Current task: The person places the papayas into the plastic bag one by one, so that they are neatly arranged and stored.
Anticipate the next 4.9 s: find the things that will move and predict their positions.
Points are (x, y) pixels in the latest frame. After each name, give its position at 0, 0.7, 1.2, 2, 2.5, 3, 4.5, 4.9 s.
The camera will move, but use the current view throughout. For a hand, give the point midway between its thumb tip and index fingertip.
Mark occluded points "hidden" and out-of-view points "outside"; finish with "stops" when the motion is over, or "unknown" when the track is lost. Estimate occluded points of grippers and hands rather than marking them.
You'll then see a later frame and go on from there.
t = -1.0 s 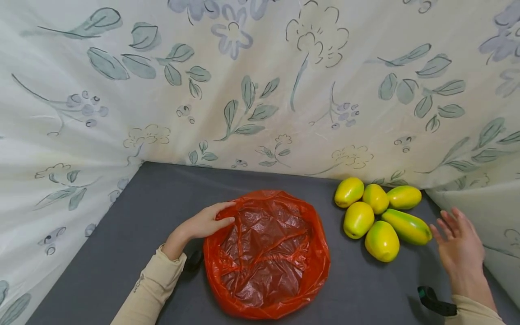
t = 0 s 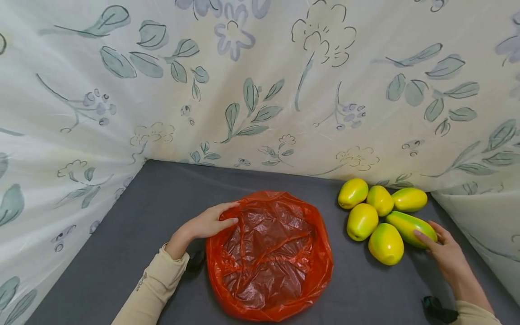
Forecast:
long yellow-green papaya: (412, 229) (413, 230) (416, 231) (427, 211) (399, 199) (363, 202) (290, 208) (280, 209)
right hand: (431, 224) (431, 226) (434, 226) (445, 214) (416, 203) (379, 199) (303, 199) (291, 201)

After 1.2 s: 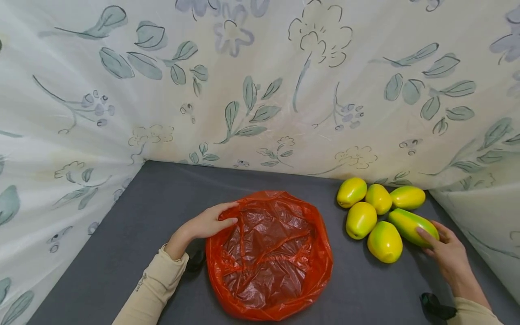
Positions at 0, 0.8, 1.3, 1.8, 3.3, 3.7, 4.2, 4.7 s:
long yellow-green papaya: (414, 228) (424, 208) (398, 197) (363, 198) (291, 207) (281, 208) (272, 215) (272, 218)
right hand: (432, 223) (443, 211) (414, 201) (378, 198) (302, 198) (290, 200) (281, 206) (280, 208)

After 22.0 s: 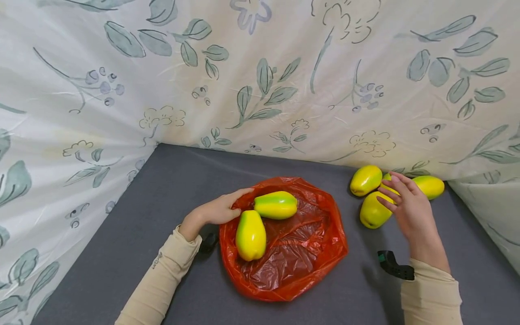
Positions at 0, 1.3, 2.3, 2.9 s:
right hand: (396, 175) (412, 187) (397, 196) (394, 197)

